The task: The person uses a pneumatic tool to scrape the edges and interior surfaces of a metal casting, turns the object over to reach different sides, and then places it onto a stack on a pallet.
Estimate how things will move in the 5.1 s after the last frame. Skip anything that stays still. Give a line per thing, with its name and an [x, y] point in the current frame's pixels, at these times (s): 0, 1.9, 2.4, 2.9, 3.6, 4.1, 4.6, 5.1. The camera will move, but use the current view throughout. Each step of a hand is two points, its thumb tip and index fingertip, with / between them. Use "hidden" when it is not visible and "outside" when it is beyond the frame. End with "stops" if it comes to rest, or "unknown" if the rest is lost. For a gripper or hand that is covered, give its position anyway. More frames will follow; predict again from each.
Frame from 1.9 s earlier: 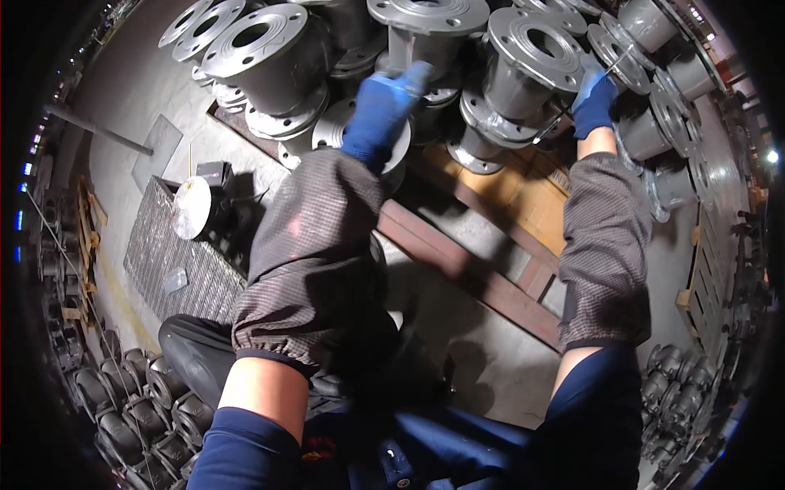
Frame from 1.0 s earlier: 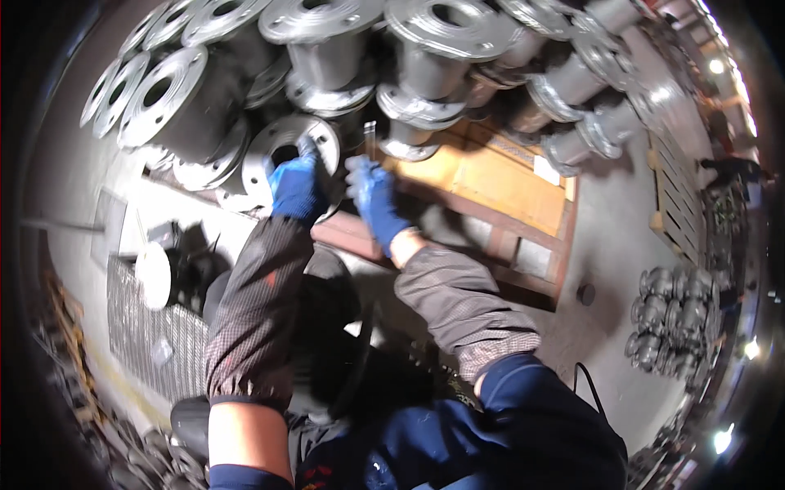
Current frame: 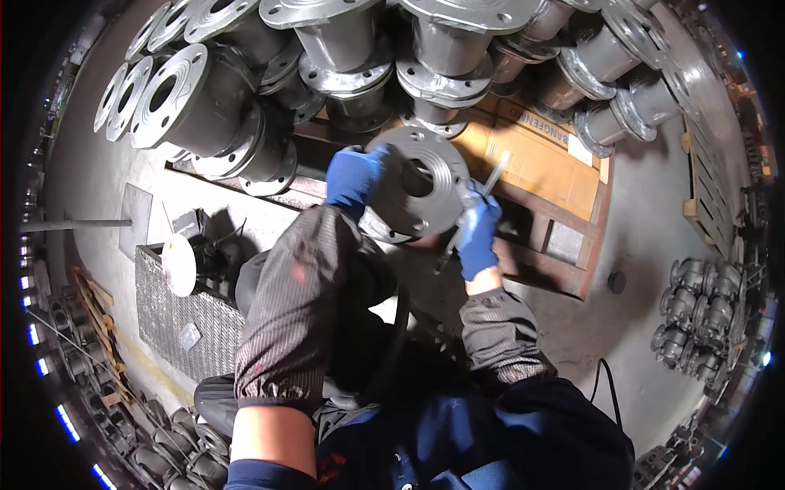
grey flanged metal casting: [411, 186] [520, 140] stops
grey flanged metal casting: [193, 105] [193, 105] [193, 105] [188, 115] [236, 197] [513, 142] [574, 129] [582, 53]
thin flat metal scraper blade: [476, 206] hidden hidden [243, 83] [308, 207] [514, 157] [658, 141] [636, 73]
left hand: [384, 152]/[369, 154] [449, 137]/[441, 159] [126, 152]/[141, 152] [172, 119]/[160, 93] [199, 225]/[187, 185] [449, 125]/[446, 105] [547, 113]/[545, 109] [584, 57]/[578, 50]
right hand: [466, 183]/[463, 183] [577, 106]/[575, 106] [435, 106]/[429, 85] [226, 51]/[230, 65] [262, 113]/[262, 126] [593, 91]/[575, 82] [630, 119]/[632, 105] [614, 49]/[612, 44]

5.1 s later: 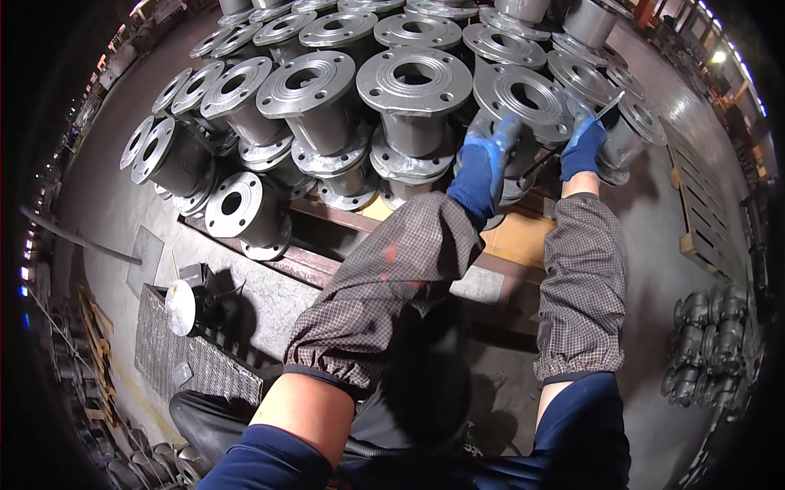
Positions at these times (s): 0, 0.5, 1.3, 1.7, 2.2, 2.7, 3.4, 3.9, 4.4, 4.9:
grey flanged metal casting: [521, 113] [518, 150] stops
thin flat metal scraper blade: [594, 118] [572, 158] [536, 278] [513, 327] [505, 336] [497, 344] [184, 315] [191, 361] [201, 374] outside
pneumatic tool with ribbed grey hose: [338, 432] [338, 432] [338, 432] [338, 432] [338, 432] [338, 432] [375, 389] [385, 367] [343, 333] [343, 333]
left hand: [515, 116]/[515, 110] [319, 214]/[332, 190] unknown
right hand: [568, 101]/[567, 96] [563, 146]/[555, 140] [488, 310]/[488, 312] [498, 339]/[502, 337] [464, 342]/[467, 347] [486, 349]/[480, 354] [173, 324]/[180, 325] [169, 370]/[187, 376] [170, 384]/[187, 390] outside

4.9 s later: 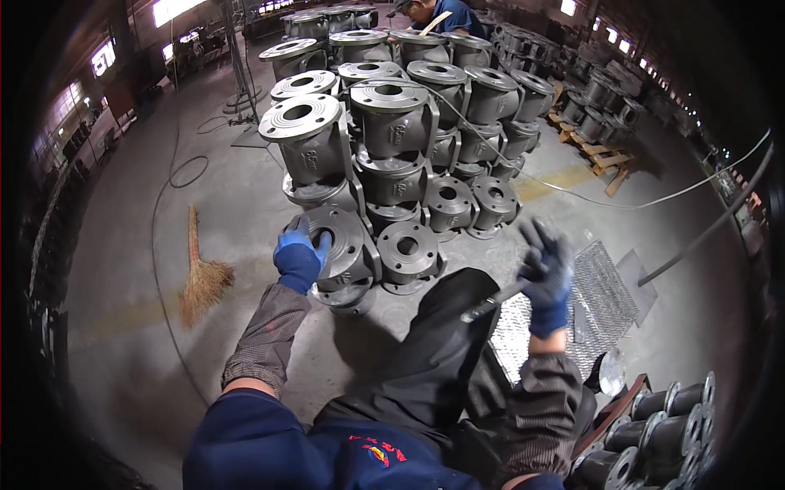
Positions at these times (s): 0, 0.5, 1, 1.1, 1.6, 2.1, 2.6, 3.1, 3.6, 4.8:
grey flanged metal casting marked 65mm: [336, 252] [326, 257] [322, 275] [326, 277] [413, 268] [547, 306] [555, 298] [556, 309] stops
thin flat metal scraper blade: [509, 294] [415, 281] hidden hidden hidden hidden hidden [563, 423] [559, 407] [618, 318]
left hand: [322, 236]/[304, 219] [299, 238]/[300, 228] [285, 279]/[289, 275] [288, 276]/[295, 276] [367, 252]/[375, 251] [526, 275]/[531, 274] [547, 262]/[547, 269] [565, 240]/[559, 240] [567, 251]/[552, 252] [577, 275]/[556, 270]
right hand: [562, 235]/[529, 224] [405, 239]/[387, 253] [346, 251]/[352, 235] [352, 250]/[352, 233] [450, 254]/[450, 245] [571, 322]/[573, 316] [628, 319]/[654, 320] [581, 401]/[585, 382] [586, 393]/[557, 382] [616, 321]/[610, 318]

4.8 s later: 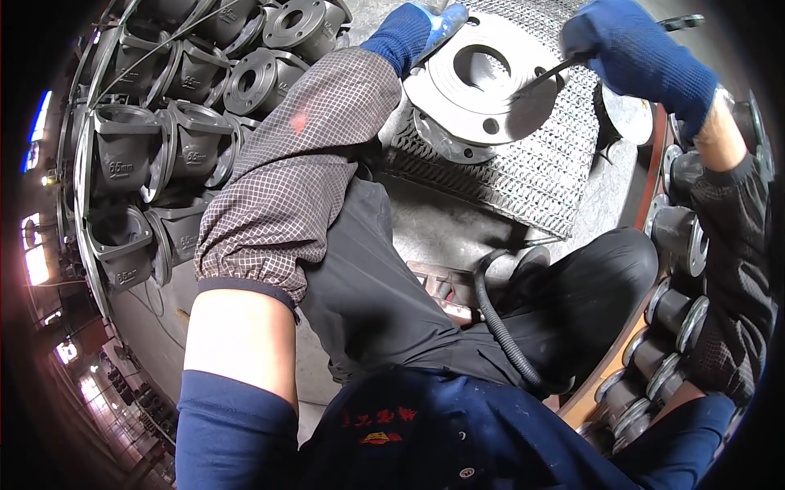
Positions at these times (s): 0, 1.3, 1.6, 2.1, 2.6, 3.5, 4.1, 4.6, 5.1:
grey flanged metal casting marked 65mm: [478, 88] [524, 180] [469, 172] [452, 139] [438, 129] [368, 139] [404, 137] [448, 161] [450, 148]
thin flat metal scraper blade: [595, 53] [618, 133] [582, 150] [536, 141] [604, 171] [469, 137] [497, 151] [520, 182] [513, 189]
left hand: [466, 14]/[435, 26] [540, 143]/[519, 118] [440, 87]/[446, 73] [475, 146]/[422, 69] [416, 115]/[378, 76] [293, 122]/[314, 109] [319, 115]/[331, 96] [377, 129]/[384, 97] [397, 132]/[399, 96]
right hand: [594, 61]/[578, 58] [606, 145]/[592, 118] [571, 147]/[551, 122] [511, 140]/[502, 94] [613, 123]/[577, 118] [453, 128]/[447, 117] [481, 120]/[470, 122] [500, 153]/[497, 144] [513, 127]/[503, 119]

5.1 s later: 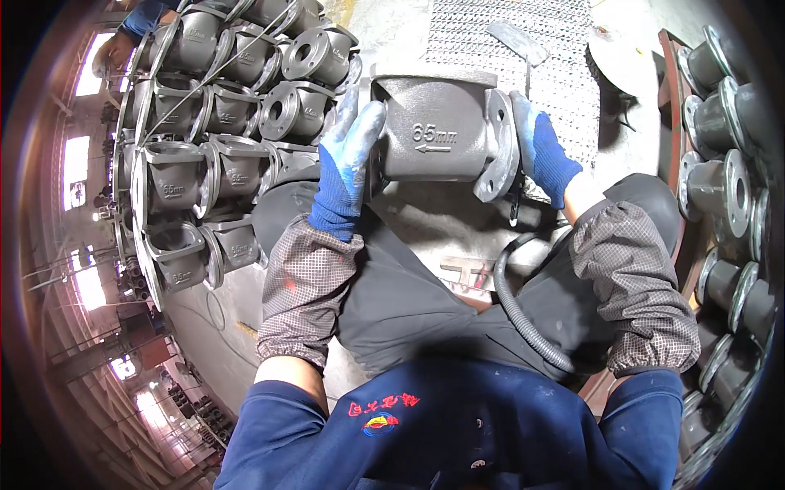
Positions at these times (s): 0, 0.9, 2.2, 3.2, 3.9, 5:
grey flanged metal casting marked 65mm: [437, 132] [447, 108] [478, 116] [478, 115] [476, 114] [472, 115]
thin flat metal scraper blade: [520, 165] [549, 97] [523, 154] [515, 159] [512, 153] [560, 179]
left hand: [382, 126]/[376, 96] [372, 81]/[391, 71] [481, 168]/[431, 90] [479, 163]/[431, 87] [471, 165]/[422, 86] [473, 168]/[426, 88]
right hand: [505, 104]/[498, 100] [532, 91]/[516, 95] [539, 189]/[531, 143] [526, 194]/[515, 143] [525, 176]/[509, 136] [536, 152]/[510, 125]

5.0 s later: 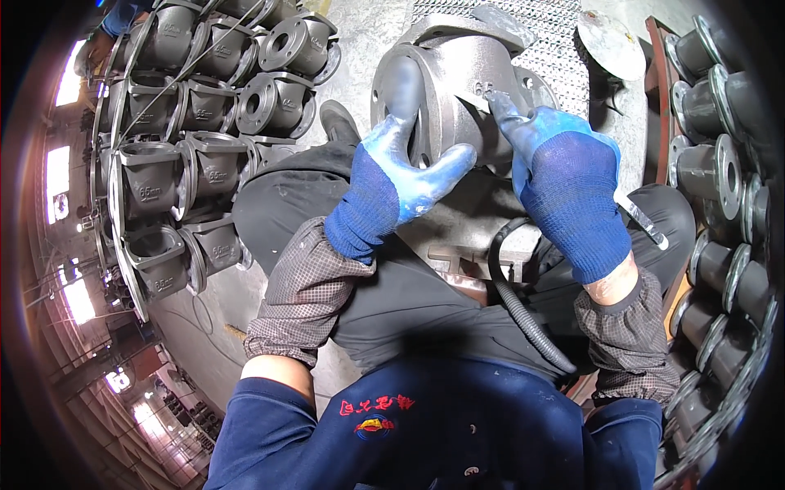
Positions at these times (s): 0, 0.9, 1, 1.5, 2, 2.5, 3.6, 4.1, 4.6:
grey flanged metal casting marked 65mm: [464, 96] [462, 95] [462, 95] [461, 95] [464, 94] [469, 101] [447, 94] [449, 94] [447, 138]
thin flat metal scraper blade: [558, 162] [572, 152] [574, 141] [600, 108] [542, 150] hidden hidden [522, 186] [535, 204]
left hand: [465, 152]/[413, 68] [460, 152]/[408, 63] [462, 152]/[409, 64] [461, 158]/[408, 72] [457, 153]/[403, 68] [454, 140]/[390, 63] [401, 96]/[372, 50] [392, 84]/[395, 62] [358, 82]/[386, 76]
right hand: [532, 134]/[504, 105] [546, 133]/[507, 100] [543, 125]/[504, 93] [523, 102]/[506, 87] [526, 140]/[500, 115] [574, 106]/[569, 77] [535, 77]/[528, 67] [537, 86]/[523, 77] [525, 121]/[518, 109]

